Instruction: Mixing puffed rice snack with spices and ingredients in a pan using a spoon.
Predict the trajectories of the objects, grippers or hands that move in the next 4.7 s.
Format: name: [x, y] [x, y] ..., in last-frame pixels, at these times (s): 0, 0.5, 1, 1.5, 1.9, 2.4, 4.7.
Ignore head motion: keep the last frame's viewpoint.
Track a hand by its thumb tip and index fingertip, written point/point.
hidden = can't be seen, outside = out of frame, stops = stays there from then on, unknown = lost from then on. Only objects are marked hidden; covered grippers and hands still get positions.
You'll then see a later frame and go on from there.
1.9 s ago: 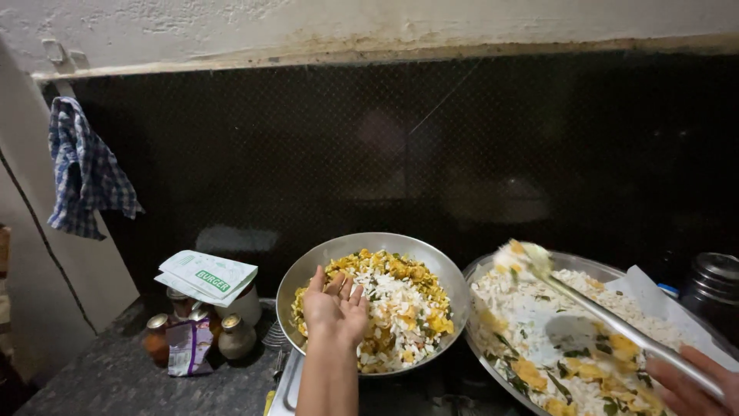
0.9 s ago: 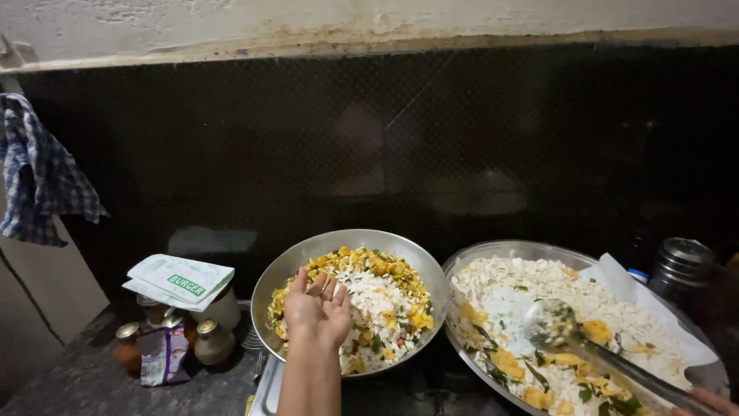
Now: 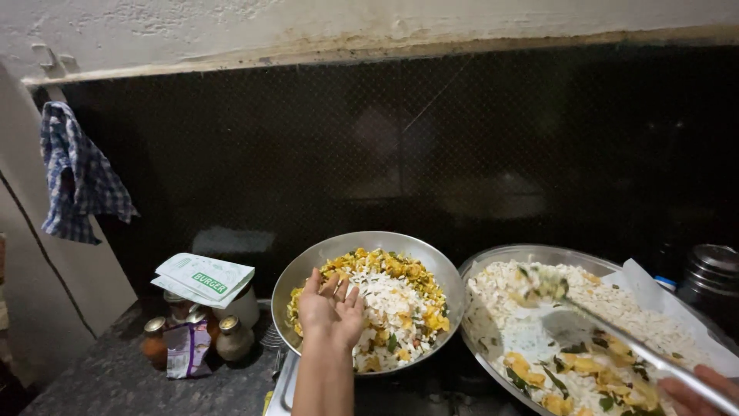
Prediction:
long steel slotted spoon: hidden [517, 305] [613, 344] [613, 340] [597, 354] [570, 373] hidden

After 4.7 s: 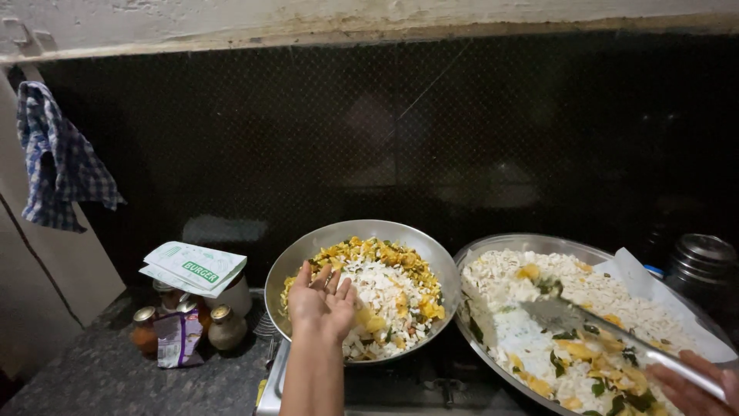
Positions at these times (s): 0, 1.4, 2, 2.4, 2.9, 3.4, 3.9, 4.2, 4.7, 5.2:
long steel slotted spoon: hidden [586, 312] [574, 301] [586, 318] [576, 337] [553, 315] [508, 275] [587, 286] [588, 317] [589, 341]

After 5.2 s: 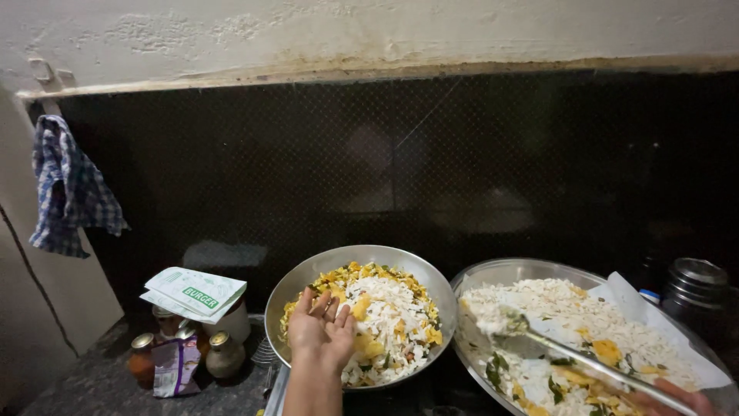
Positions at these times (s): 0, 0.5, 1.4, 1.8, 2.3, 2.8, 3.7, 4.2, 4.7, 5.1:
long steel slotted spoon: [589, 363] [518, 294] [586, 369] [574, 364] [573, 333] [579, 359] [508, 303] [474, 302] [451, 301] [430, 318]
left hand: [304, 292]/[331, 293] [298, 299]/[319, 298] [305, 295]/[331, 295] [301, 295]/[328, 295] [307, 294]/[330, 296] [313, 292]/[338, 294] [299, 292]/[322, 294] [272, 295]/[283, 286] [273, 304]/[271, 302] [271, 304]/[281, 301]
right hand: [718, 375]/[692, 372] [600, 309]/[578, 309] [683, 380]/[657, 376] [677, 386]/[643, 383] [653, 351]/[622, 350] [663, 362]/[630, 369] [600, 310]/[573, 316] [516, 296]/[513, 301] [478, 303]/[468, 292] [440, 324]/[445, 307]

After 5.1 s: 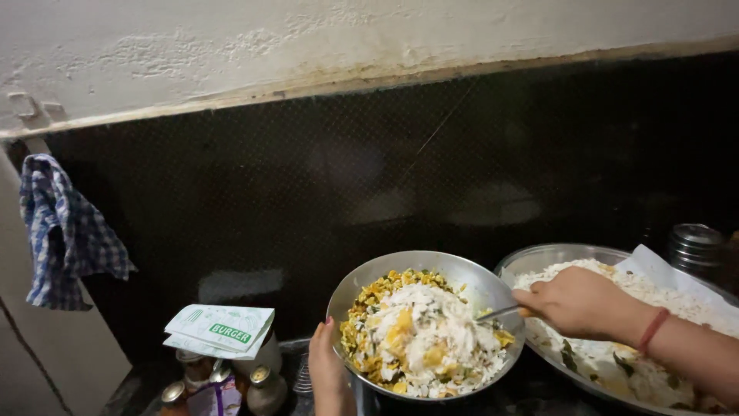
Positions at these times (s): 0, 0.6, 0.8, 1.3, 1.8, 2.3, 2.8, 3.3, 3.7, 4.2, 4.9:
long steel slotted spoon: [506, 311] [503, 291] [502, 268] [525, 264] [525, 323] [459, 318] [497, 270] [517, 286] [521, 271] [493, 305] [501, 272]
left hand: [327, 322]/[332, 318] [331, 336]/[329, 322] [332, 340]/[330, 321] [332, 330]/[334, 316] [316, 327]/[336, 321] [309, 331]/[323, 332] [311, 329]/[327, 335] [312, 329]/[330, 328] [312, 331]/[334, 329] [313, 333]/[334, 330] [310, 334]/[324, 337]
right hand: [522, 314]/[517, 298] [549, 291]/[564, 312] [537, 283]/[541, 290] [578, 273]/[562, 256] [560, 324]/[550, 315] [500, 311]/[522, 327] [544, 287]/[557, 305] [569, 290]/[569, 275] [572, 265]/[556, 255] [509, 309]/[517, 302] [554, 280]/[565, 294]

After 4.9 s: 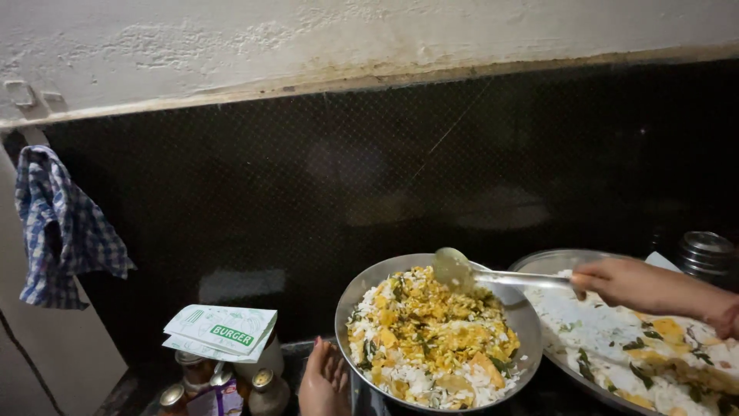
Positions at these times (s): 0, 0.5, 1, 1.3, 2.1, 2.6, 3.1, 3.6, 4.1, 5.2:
long steel slotted spoon: [516, 278] [549, 280] [565, 326] [507, 336] [502, 299] [466, 360] [499, 369] [538, 341] [488, 322] [495, 328]
left hand: [316, 341]/[330, 344] [321, 337]/[346, 337] [318, 342]/[340, 340] [310, 347]/[336, 343] [309, 346]/[334, 342] [310, 342]/[336, 339] [308, 345]/[336, 338] [309, 345]/[331, 345] [316, 345]/[346, 337] [313, 344]/[340, 340]
right hand: [573, 287]/[583, 303] [608, 282]/[600, 269] [606, 324]/[603, 316] [530, 340]/[544, 335] [565, 315]/[578, 323] [549, 361]/[563, 384] [561, 367]/[579, 373] [570, 346]/[578, 343] [554, 321]/[525, 305] [514, 334]/[529, 324]

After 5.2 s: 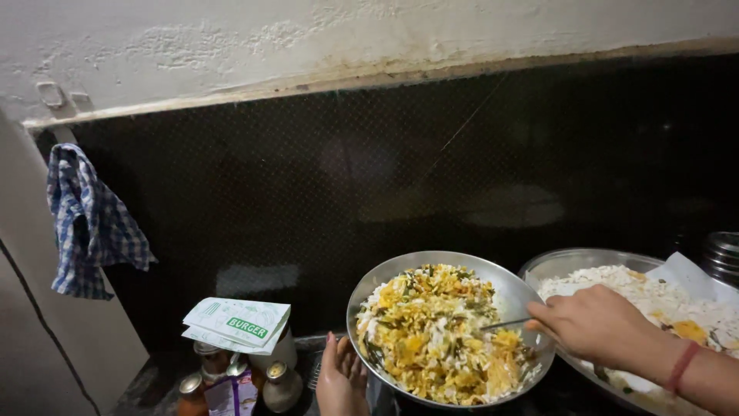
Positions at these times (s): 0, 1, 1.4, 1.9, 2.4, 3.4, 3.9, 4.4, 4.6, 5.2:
long steel slotted spoon: [510, 322] [534, 312] [569, 295] [503, 328] [530, 308] [532, 255] [469, 261] [473, 236] [437, 256] [476, 266]
left hand: [327, 335]/[354, 332] [324, 335]/[347, 340] [328, 334]/[351, 331] [330, 336]/[346, 335] [329, 339]/[339, 346] [330, 363]/[352, 349] [312, 376]/[353, 361] [319, 367]/[355, 354] [323, 366]/[357, 357] [332, 360]/[363, 348]
right hand: [530, 328]/[546, 319] [595, 315]/[604, 301] [622, 298]/[622, 287] [529, 329]/[541, 333] [600, 316]/[602, 333] [590, 253]/[569, 240] [498, 246]/[483, 248] [526, 216]/[502, 218] [480, 226]/[465, 228] [526, 215]/[488, 235]

